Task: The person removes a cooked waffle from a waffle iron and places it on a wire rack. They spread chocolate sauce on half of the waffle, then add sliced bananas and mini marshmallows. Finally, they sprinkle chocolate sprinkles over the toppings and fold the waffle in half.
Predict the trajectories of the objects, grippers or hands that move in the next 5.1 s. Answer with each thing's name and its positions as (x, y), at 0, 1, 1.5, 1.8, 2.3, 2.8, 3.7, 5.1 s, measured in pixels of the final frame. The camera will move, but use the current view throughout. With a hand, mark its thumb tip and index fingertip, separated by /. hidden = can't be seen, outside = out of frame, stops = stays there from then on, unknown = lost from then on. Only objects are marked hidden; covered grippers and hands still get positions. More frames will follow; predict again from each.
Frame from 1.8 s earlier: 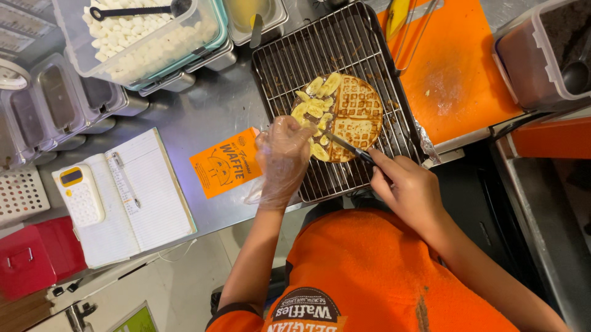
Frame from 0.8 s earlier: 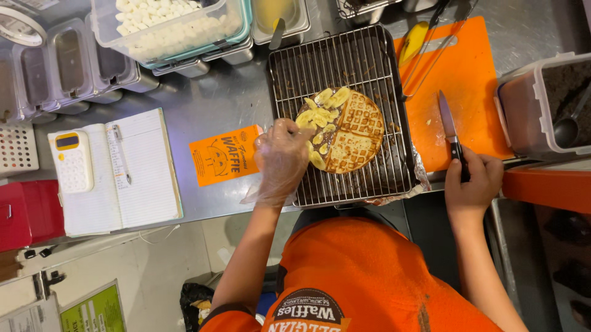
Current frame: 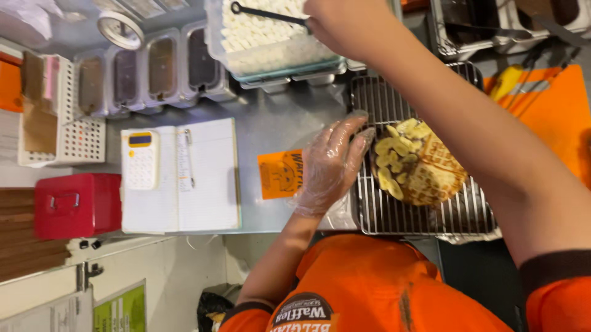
black long-handled measuring scoop: (282, 18) outside outside (267, 23) (268, 29) outside (441, 147) (446, 163)
scoopful of mini marshmallows: hidden hidden hidden hidden (260, 41) outside (420, 134) (418, 140)
left hand: (365, 140)/(365, 123) outside (218, 4)/(222, 2) (217, 2)/(222, 0) (249, 37)/(251, 34) outside (406, 147)/(410, 137) (416, 132)/(418, 122)
right hand: (316, 28)/(320, 21) outside outside (291, 35)/(285, 38) (286, 32)/(283, 37) outside/(321, 4) (443, 175)/(443, 151) (450, 187)/(447, 166)

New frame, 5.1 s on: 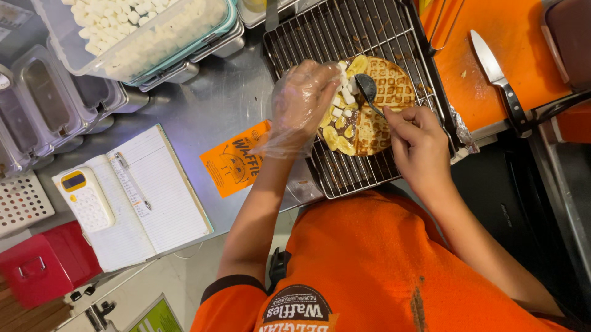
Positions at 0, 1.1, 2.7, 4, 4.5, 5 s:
black long-handled measuring scoop: (380, 111) (384, 103) outside (114, 7) (194, 47) (273, 87)
scoopful of mini marshmallows: (344, 94) (345, 96) (327, 66) stops
scoopful of mini marshmallows: hidden hidden hidden (97, 6) (171, 38) (247, 71)
left hand: (339, 85)/(338, 73) (354, 62)/(351, 63) (24, 39)/(35, 29) (99, 26)/(100, 24) unknown
right hand: (396, 131)/(385, 110) (398, 121)/(392, 103) outside (122, 2)/(117, 6) unknown

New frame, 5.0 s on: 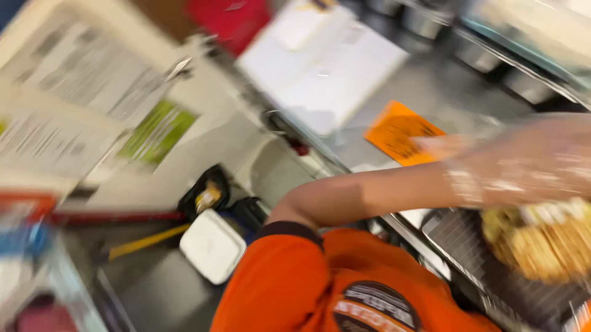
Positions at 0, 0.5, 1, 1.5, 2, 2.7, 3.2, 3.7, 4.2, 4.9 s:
black long-handled measuring scoop: (543, 174) (541, 267) (544, 261) (544, 257) (549, 256) (551, 259) (552, 260) (555, 257) (559, 276) (532, 261)
scoopful of mini marshmallows: (547, 142) (553, 233) (558, 229) (557, 220) (563, 229) (555, 231) (555, 228) (555, 228) (568, 239) (565, 230)
left hand: (590, 150)/outside (528, 237)/(565, 234) (530, 228)/(555, 222) (528, 240)/(539, 232) (536, 234)/(540, 229) (555, 228)/(548, 217) (559, 215)/(554, 209) (558, 205)/(554, 200) (567, 224)/(564, 216) (566, 213)/(566, 198)
right hand: (559, 182)/(560, 164) (539, 284)/(552, 267) (530, 283)/(553, 264) (528, 281)/(553, 262) (531, 279)/(557, 261) (534, 280)/(560, 263) (534, 283)/(559, 266) (536, 278)/(563, 258) (545, 297)/(569, 281) (518, 286)/(542, 266)

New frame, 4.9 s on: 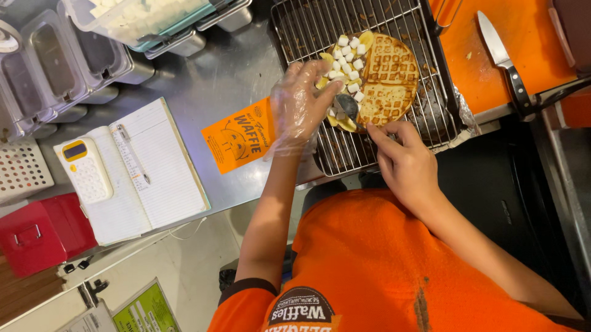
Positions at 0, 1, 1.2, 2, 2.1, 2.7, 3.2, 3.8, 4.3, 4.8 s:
black long-handled measuring scoop: (366, 129) (379, 125) (375, 128) (388, 129) (384, 131) (389, 125) (383, 136) (380, 139) (382, 142) (401, 103)
scoopful of mini marshmallows: (338, 107) (338, 107) (338, 107) (351, 103) (351, 103) (351, 100) (344, 97) stops
left hand: (339, 82)/(329, 72) (316, 97)/(319, 96) (320, 94)/(320, 91) (343, 98)/(339, 95) (345, 97)/(340, 94) (352, 107)/(348, 107) (344, 115)/(343, 113) (339, 118)/(339, 115) (344, 129)/(345, 122) (341, 134)/(341, 123)
right hand: (383, 151)/(370, 127) (397, 146)/(384, 124) (392, 149)/(381, 126) (403, 147)/(394, 127) (400, 153)/(390, 132) (403, 144)/(394, 124) (399, 153)/(389, 134) (397, 157)/(388, 138) (399, 159)/(390, 140) (412, 117)/(409, 95)

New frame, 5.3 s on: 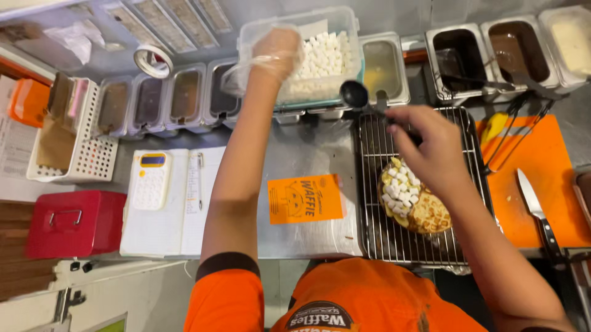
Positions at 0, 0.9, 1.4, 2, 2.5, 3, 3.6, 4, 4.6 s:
black long-handled measuring scoop: (382, 115) (482, 177) (477, 191) (477, 191) (484, 189) (490, 182) (480, 188) (473, 204) (453, 81)
left hand: (288, 50)/(289, 48) (303, 47)/(300, 36) (429, 156)/(435, 148) (426, 163)/(435, 151) (428, 152)/(433, 142) (441, 140)/(436, 142) (446, 182)/(434, 172) (432, 198)/(428, 188) (359, 159)/(375, 158)
right hand: (394, 128)/(393, 113) (485, 197)/(487, 184) (476, 210)/(477, 198) (470, 208)/(471, 197) (473, 204)/(475, 194) (476, 196)/(478, 187) (471, 205)/(472, 195) (468, 222)/(469, 212) (455, 102)/(453, 89)

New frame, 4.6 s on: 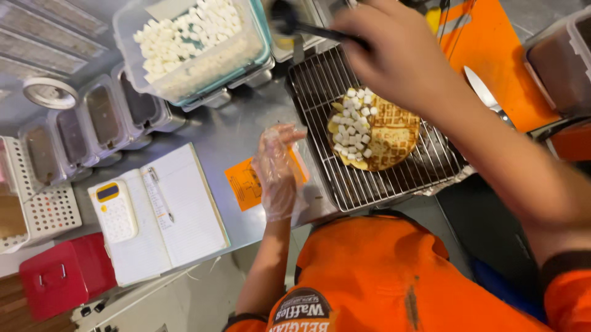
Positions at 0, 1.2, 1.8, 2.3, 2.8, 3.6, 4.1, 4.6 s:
black long-handled measuring scoop: (321, 32) (228, 19) stops
left hand: (278, 143)/(299, 134) (297, 134)/(319, 137) (299, 140)/(316, 143) (309, 143)/(315, 141) (303, 139)/(326, 145) (327, 134)/(345, 142) (328, 136)/(349, 148) (322, 139)/(343, 146)
right hand: (354, 47)/(346, 33) outside outside outside outside outside outside outside

